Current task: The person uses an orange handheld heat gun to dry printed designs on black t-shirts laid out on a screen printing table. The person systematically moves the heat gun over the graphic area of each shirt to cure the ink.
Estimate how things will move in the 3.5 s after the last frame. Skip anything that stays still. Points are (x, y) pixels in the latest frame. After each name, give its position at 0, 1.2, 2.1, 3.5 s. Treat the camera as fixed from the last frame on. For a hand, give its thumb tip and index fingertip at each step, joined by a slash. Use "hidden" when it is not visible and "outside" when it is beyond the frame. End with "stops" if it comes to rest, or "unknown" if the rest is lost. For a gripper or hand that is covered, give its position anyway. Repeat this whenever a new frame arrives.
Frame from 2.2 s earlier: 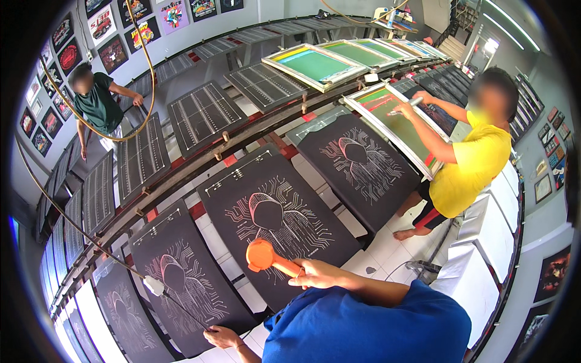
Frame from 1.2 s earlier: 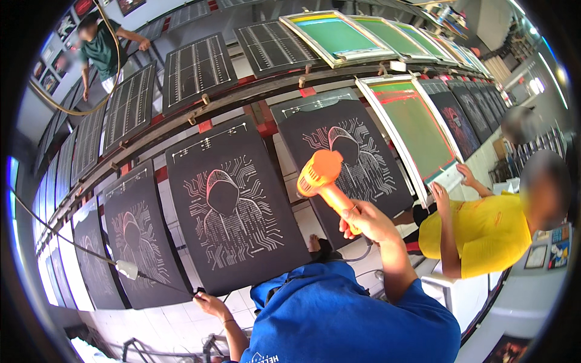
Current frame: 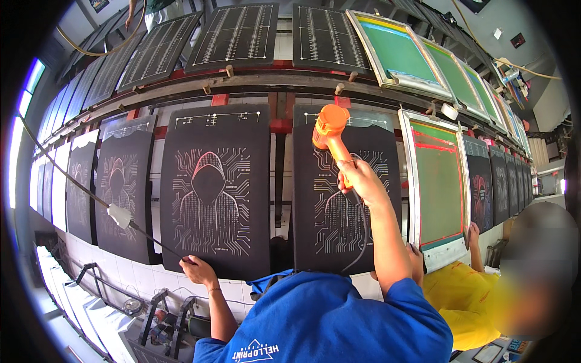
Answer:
orange heat gun: (332, 133) (348, 153) (359, 131) (376, 140)
power cord with white plug: (119, 215) (118, 218) (120, 214) (129, 229)
left hand: (189, 257)/(188, 259) (190, 257)/(187, 259) (190, 256)/(187, 258) (218, 266)/(218, 269)
right hand: (341, 161)/(342, 172) (363, 179)/(362, 188) (364, 159)/(361, 168) (382, 166)/(380, 174)

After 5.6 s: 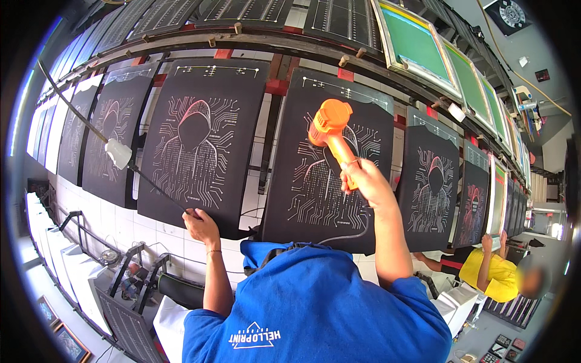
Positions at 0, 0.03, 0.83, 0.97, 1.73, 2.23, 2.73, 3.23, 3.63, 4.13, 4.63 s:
orange heat gun: (332, 130) (330, 129) (323, 137) (332, 144) (321, 150) (308, 168) (326, 166) (325, 180) (309, 184) (323, 203) (422, 212)
left hand: (196, 210)/(192, 212) (196, 210)/(192, 212) (197, 210)/(192, 211) (197, 210)/(192, 211) (196, 210)/(192, 211) (197, 210)/(191, 211) (196, 209)/(192, 211) (197, 209)/(192, 210) (197, 209)/(192, 209) (192, 208)/(187, 209) (226, 218)/(221, 219)
right hand: (345, 162)/(344, 170) (344, 161)/(344, 168) (335, 173)/(336, 180) (346, 176)/(346, 183) (331, 189)/(330, 192) (324, 206)/(326, 212) (344, 200)/(342, 206) (343, 216)/(341, 220) (323, 223)/(322, 225) (331, 250)/(329, 243) (416, 248)/(413, 242)

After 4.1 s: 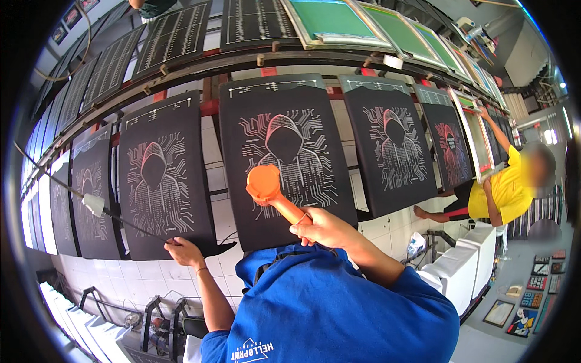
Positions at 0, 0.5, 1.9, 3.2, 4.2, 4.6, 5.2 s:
orange heat gun: (269, 189) (380, 164) (391, 90) (398, 98) (403, 104) (396, 91) (402, 94)
power cord with white plug: (93, 204) (97, 212) (234, 152) (205, 188) (216, 169) (219, 168) (222, 161)
left hand: (175, 238)/(171, 241) (202, 236)/(199, 238) (305, 218)/(299, 220) (303, 228)/(301, 237) (305, 220)/(304, 228) stops
right hand: (292, 229)/(292, 225) (389, 201)/(385, 197) (405, 110)/(403, 116) (416, 113)/(407, 118) (421, 124)/(413, 125) (412, 113)/(406, 115) (417, 113)/(414, 119)

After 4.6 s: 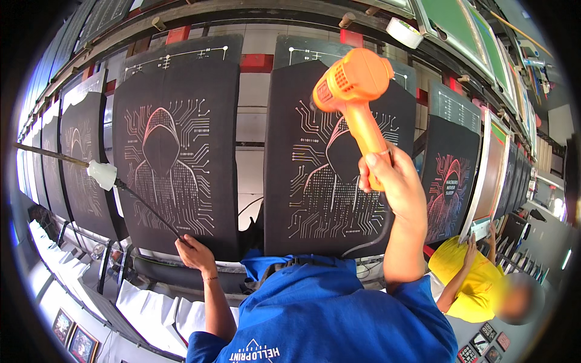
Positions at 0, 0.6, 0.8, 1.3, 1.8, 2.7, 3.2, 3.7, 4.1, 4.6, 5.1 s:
orange heat gun: (355, 93) (366, 104) (373, 112) (396, 103) (403, 111) (388, 121) (367, 142) (337, 144) (330, 161) (345, 181) (310, 198)
power cord with white plug: (103, 174) (103, 169) (105, 165) (104, 167) (105, 162) (107, 160) (106, 160) (106, 157) stops
right hand: (366, 155)/(360, 150) (379, 160)/(373, 163) (387, 166)/(382, 169) (393, 155)/(387, 158) (398, 157)/(392, 162) (390, 171)/(384, 175) (386, 195)/(379, 195) (350, 203)/(345, 202) (347, 217)/(343, 212) (363, 233)/(359, 227) (337, 246)/(336, 242)

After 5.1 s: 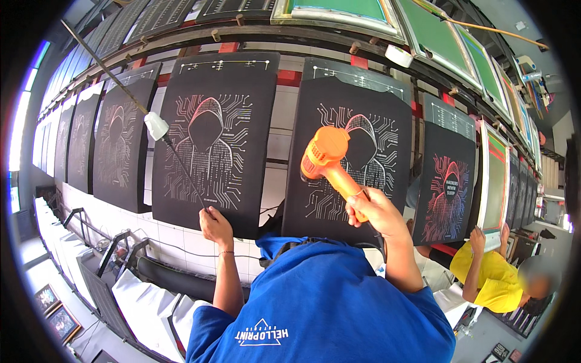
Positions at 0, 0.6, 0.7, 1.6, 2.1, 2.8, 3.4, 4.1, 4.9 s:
orange heat gun: (328, 159) (351, 153) (366, 143) (354, 167) (326, 192) (361, 199) (459, 262) (480, 253) (492, 235)
power cord with white plug: (156, 125) (155, 128) (154, 127) (158, 128) (160, 127) (161, 130) (353, 228) (406, 222) (425, 205)
left hand: (211, 208)/(207, 210) (211, 207)/(207, 209) (212, 207)/(208, 208) (212, 206)/(212, 209) (211, 205)/(208, 209) (205, 206)/(203, 207) (327, 235)/(328, 241) (354, 231)/(353, 238) (357, 245)/(346, 243)
right hand: (349, 199)/(348, 200) (365, 194)/(361, 198) (369, 184)/(365, 188) (345, 214)/(344, 211) (324, 245)/(326, 236) (361, 248)/(351, 234) (446, 298)/(445, 274) (468, 275)/(467, 255) (482, 257)/(480, 240)

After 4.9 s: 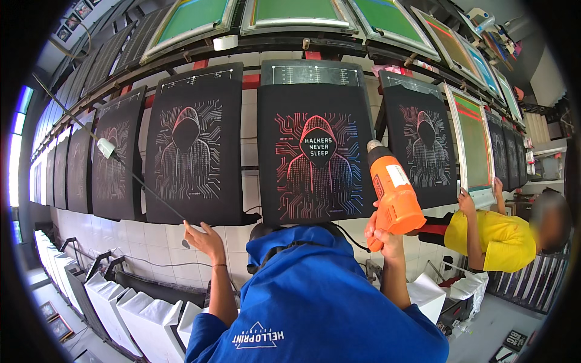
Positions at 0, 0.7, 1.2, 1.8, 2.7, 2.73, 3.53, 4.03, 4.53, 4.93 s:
orange heat gun: (393, 193) (421, 190) (439, 191) (431, 194) (334, 190) (334, 191) (348, 189) stops
black t-shirt with red and blue 'Hackers Never Sleep' print: (317, 156) (317, 157) (321, 150) (318, 138) stops
left hand: (202, 223)/(190, 220) (279, 232)/(280, 232) (269, 184)/(283, 181) (342, 190)/(344, 179) (148, 204)/(143, 206) (151, 203)/(147, 205) (179, 201)/(180, 206) stops
right hand: (375, 232)/(375, 205) (405, 225)/(402, 200) (417, 223)/(418, 197) (407, 227)/(410, 202) (327, 220)/(338, 198) (327, 218)/(339, 197) (338, 208)/(355, 200) stops

